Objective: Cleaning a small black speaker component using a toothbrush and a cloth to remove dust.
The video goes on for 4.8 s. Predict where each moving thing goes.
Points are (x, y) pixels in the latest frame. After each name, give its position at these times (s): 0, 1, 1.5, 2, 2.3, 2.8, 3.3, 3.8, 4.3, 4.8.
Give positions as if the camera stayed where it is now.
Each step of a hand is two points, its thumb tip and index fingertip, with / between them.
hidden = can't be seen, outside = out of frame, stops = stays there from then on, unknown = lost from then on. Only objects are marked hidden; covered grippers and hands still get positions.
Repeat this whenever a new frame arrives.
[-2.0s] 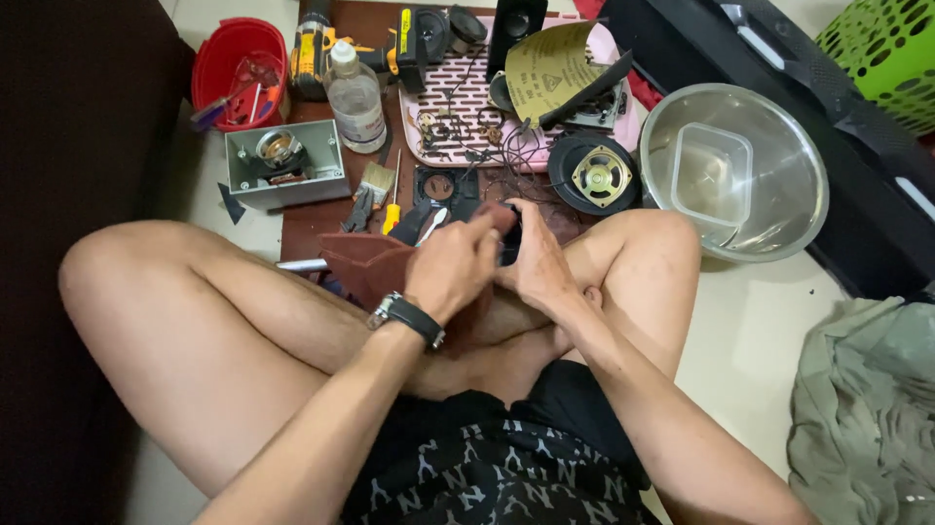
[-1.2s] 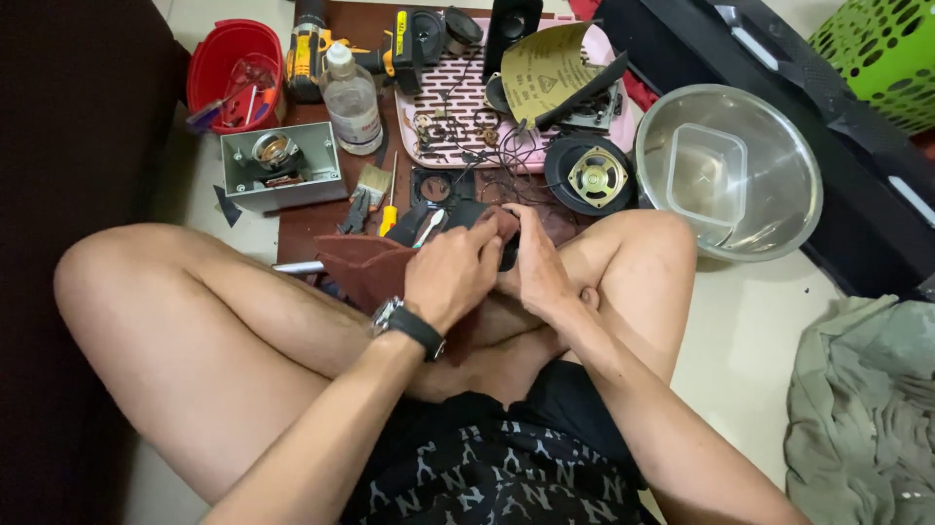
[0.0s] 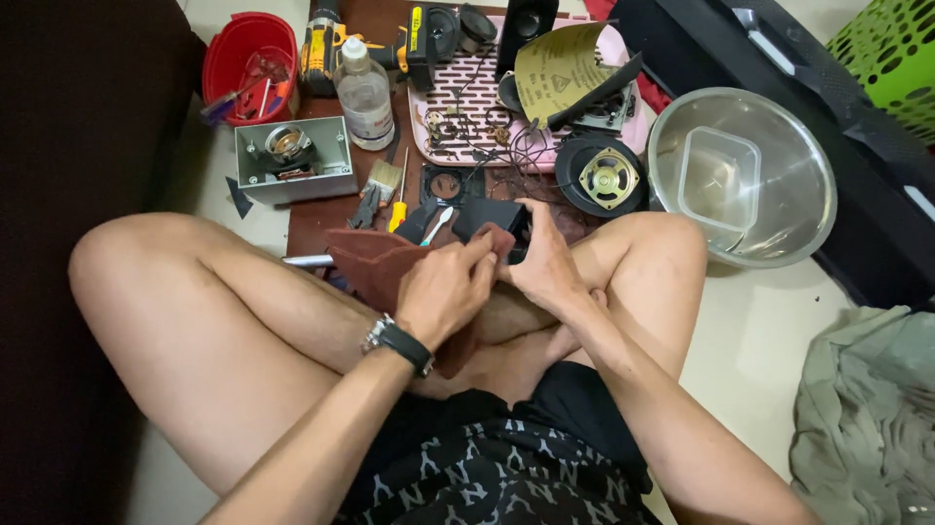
black plastic speaker housing: (494, 226) (500, 228) (500, 228) (472, 230) (472, 240) (472, 264) (488, 271) (482, 254) (474, 271) (467, 285)
maroon cloth: (386, 268) (390, 269) (406, 277) (427, 275) (414, 284) (413, 293) (405, 280) (403, 271) (398, 284) (396, 289)
left hand: (492, 260)/(498, 243) (469, 245)/(469, 231) (474, 242)/(471, 242) (437, 211)/(452, 233) (424, 215)/(412, 219) (458, 250)/(437, 249) (469, 241)/(474, 228) (364, 187)/(384, 205) (432, 264)/(420, 248) (423, 255)/(410, 242)
right hand: (491, 263)/(519, 199) (494, 263)/(524, 198) (498, 249)/(504, 189) (460, 241)/(479, 198) (472, 243)/(480, 214) (475, 277)/(472, 215) (500, 227)/(470, 230) (504, 228)/(474, 249) (488, 238)/(475, 266) (476, 247)/(470, 276)

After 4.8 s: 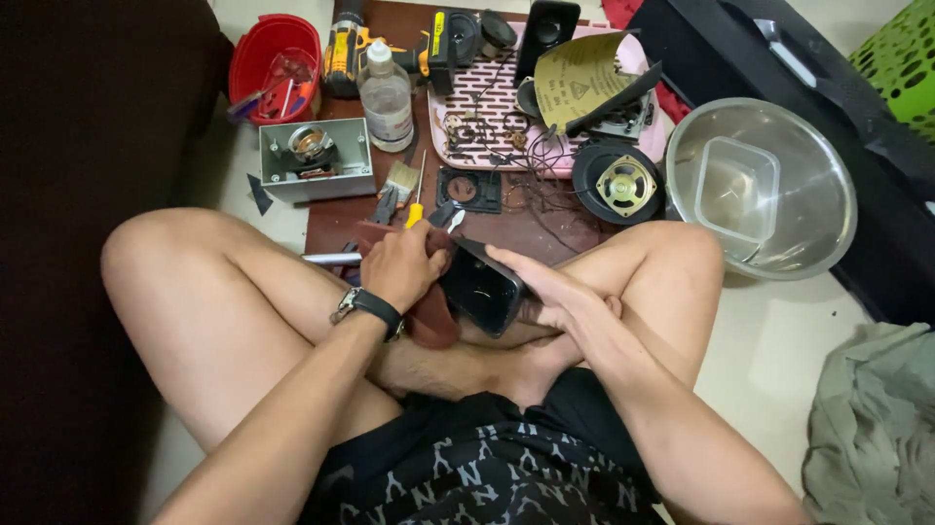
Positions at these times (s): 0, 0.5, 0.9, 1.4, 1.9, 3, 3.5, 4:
black plastic speaker housing: (482, 286) (515, 242) (506, 253) (504, 251) (521, 260) (504, 268) (517, 238) (529, 231)
maroon cloth: (413, 287) (412, 265) (412, 268) (414, 266) (426, 271) stops
left hand: (441, 254)/(428, 241) (473, 253)/(487, 237) (499, 312)/(499, 301) (505, 317)/(501, 316) (508, 227)/(501, 214) (484, 227)/(482, 210) (483, 234)/(461, 210) (529, 269)/(533, 243)
right hand: (493, 248)/(486, 277) (528, 208)/(507, 228) (516, 218)/(521, 211) (509, 222)/(504, 231) (520, 210)/(510, 226) (510, 222)/(508, 231) (531, 212)/(508, 229) (553, 222)/(524, 229)

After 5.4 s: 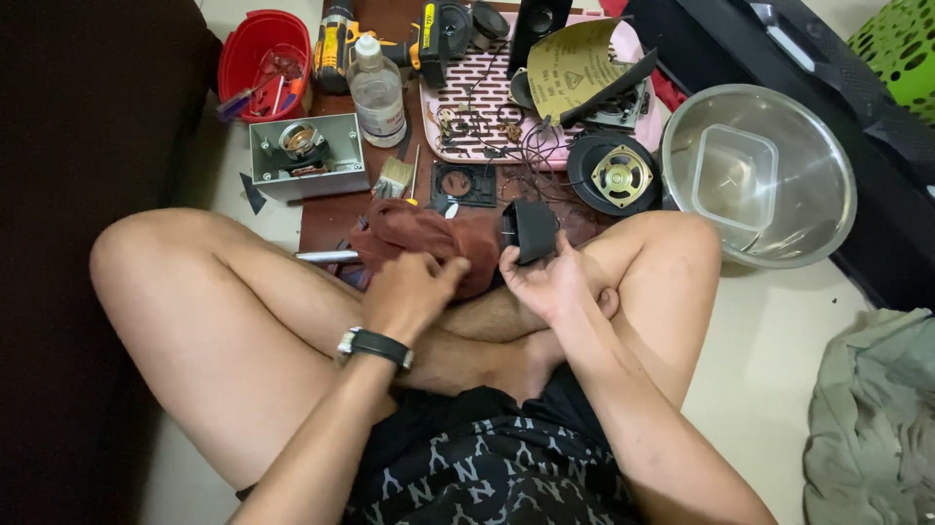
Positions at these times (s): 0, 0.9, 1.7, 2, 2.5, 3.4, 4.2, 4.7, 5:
black plastic speaker housing: (529, 232) (530, 229) (518, 233) (500, 224) (501, 229) (515, 221) (488, 232) (477, 233) (483, 254)
maroon cloth: (427, 245) (435, 257) (464, 253) (471, 263) (475, 276) (299, 214) stops
small folded piece of sandpaper: hidden hidden hidden hidden hidden (431, 199) (428, 217) (410, 211) (406, 240)
left hand: (470, 266)/(447, 281) (510, 250)/(497, 250) (463, 211)/(444, 213) (502, 260)/(465, 258) (473, 235)/(455, 250) (444, 222)/(430, 214) (433, 233)/(435, 230) (388, 210)/(390, 212) (402, 236)/(388, 228)
right hand: (561, 230)/(529, 233) (533, 221)/(502, 231) (515, 218)/(493, 236) (505, 223)/(512, 233) (512, 221)/(510, 238) (544, 211)/(512, 238) (535, 194)/(537, 226) (481, 240)/(509, 199) (508, 279)/(525, 248)

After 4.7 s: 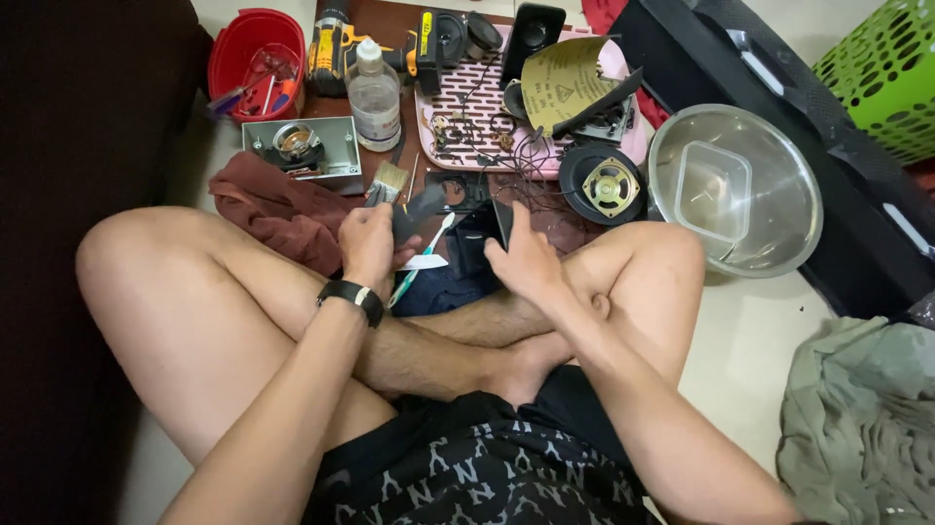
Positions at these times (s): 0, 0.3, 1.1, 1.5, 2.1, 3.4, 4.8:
black plastic speaker housing: (479, 236) (484, 258) (500, 264) (503, 261) (502, 268) (500, 264) (493, 260)
small folded piece of sandpaper: (415, 213) (410, 241) (468, 247) (468, 245) (466, 253) (491, 243) (494, 247)
left hand: (393, 212)/(393, 214) (407, 238)/(391, 230) (473, 265)/(479, 254) (497, 282)/(485, 251) (500, 299)/(476, 258) (539, 325)/(501, 253) (470, 325)/(506, 259)
right hand: (485, 243)/(510, 204) (510, 282)/(526, 253) (530, 288)/(527, 250) (535, 288)/(530, 255) (519, 302)/(523, 255) (505, 285)/(513, 246) (513, 280)/(514, 249)

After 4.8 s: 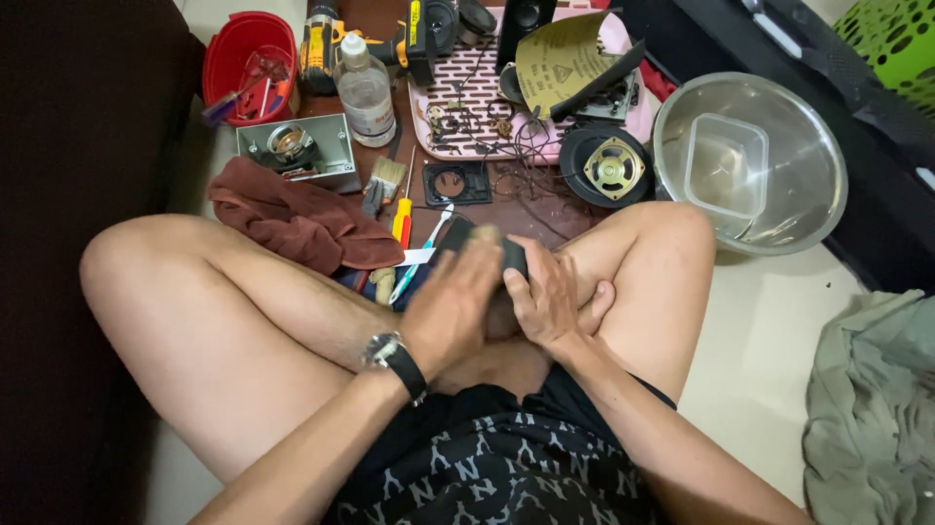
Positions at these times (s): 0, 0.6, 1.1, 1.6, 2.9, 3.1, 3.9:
small folded piece of sandpaper: (486, 238) (490, 238) (450, 229) (464, 233) (485, 237) (440, 236) (473, 245)
left hand: (465, 318)/(498, 249) (475, 323)/(498, 253) (460, 311)/(463, 236) (463, 316)/(478, 240) (478, 328)/(494, 249) (448, 308)/(448, 237) (449, 319)/(485, 251)
right hand: (505, 270)/(506, 238) (503, 272)/(506, 237) (506, 269)/(507, 238) (505, 271)/(505, 237) (502, 272)/(507, 238) (504, 271)/(505, 240) (516, 292)/(513, 239)

